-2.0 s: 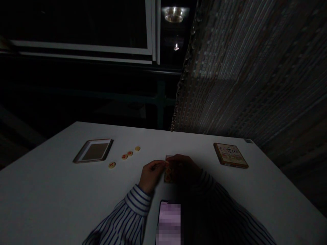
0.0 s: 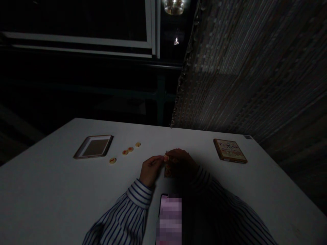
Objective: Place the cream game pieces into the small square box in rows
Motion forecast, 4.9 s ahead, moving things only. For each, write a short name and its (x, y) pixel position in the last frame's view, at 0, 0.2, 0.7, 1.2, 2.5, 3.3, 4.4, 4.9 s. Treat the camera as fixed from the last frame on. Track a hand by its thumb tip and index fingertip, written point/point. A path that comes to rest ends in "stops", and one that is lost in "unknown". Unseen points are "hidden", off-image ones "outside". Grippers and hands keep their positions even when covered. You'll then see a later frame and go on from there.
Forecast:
right hand: (166, 161)/(164, 159) (167, 160)/(165, 159) (172, 158)/(170, 154) (170, 160)/(171, 157) (169, 160)/(171, 160) (169, 160)/(171, 159) (169, 160)/(171, 159) (175, 152)/(174, 151)

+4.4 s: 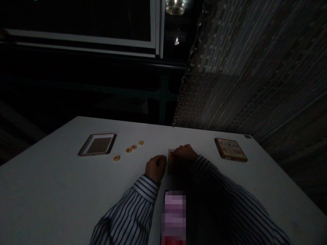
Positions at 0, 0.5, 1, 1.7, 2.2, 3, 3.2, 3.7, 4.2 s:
round cream game piece: (134, 148) (134, 148) (134, 148) (134, 148) (131, 148) (138, 145) (140, 146) (154, 151) (165, 154)
left hand: (164, 159)/(166, 158) (163, 159)/(165, 158) (152, 162)/(153, 161) (128, 150)/(129, 145) (126, 150)/(129, 144) (129, 147)/(130, 144) (135, 147)/(137, 145) (151, 151)/(154, 150) (163, 153)/(165, 151)
right hand: (172, 158)/(173, 157) (179, 150)/(177, 149) (171, 150)/(169, 149) (142, 148)/(141, 145) (132, 150)/(133, 146) (136, 147)/(137, 144) (139, 148)/(139, 145) (152, 152)/(153, 149) (165, 151)/(163, 151)

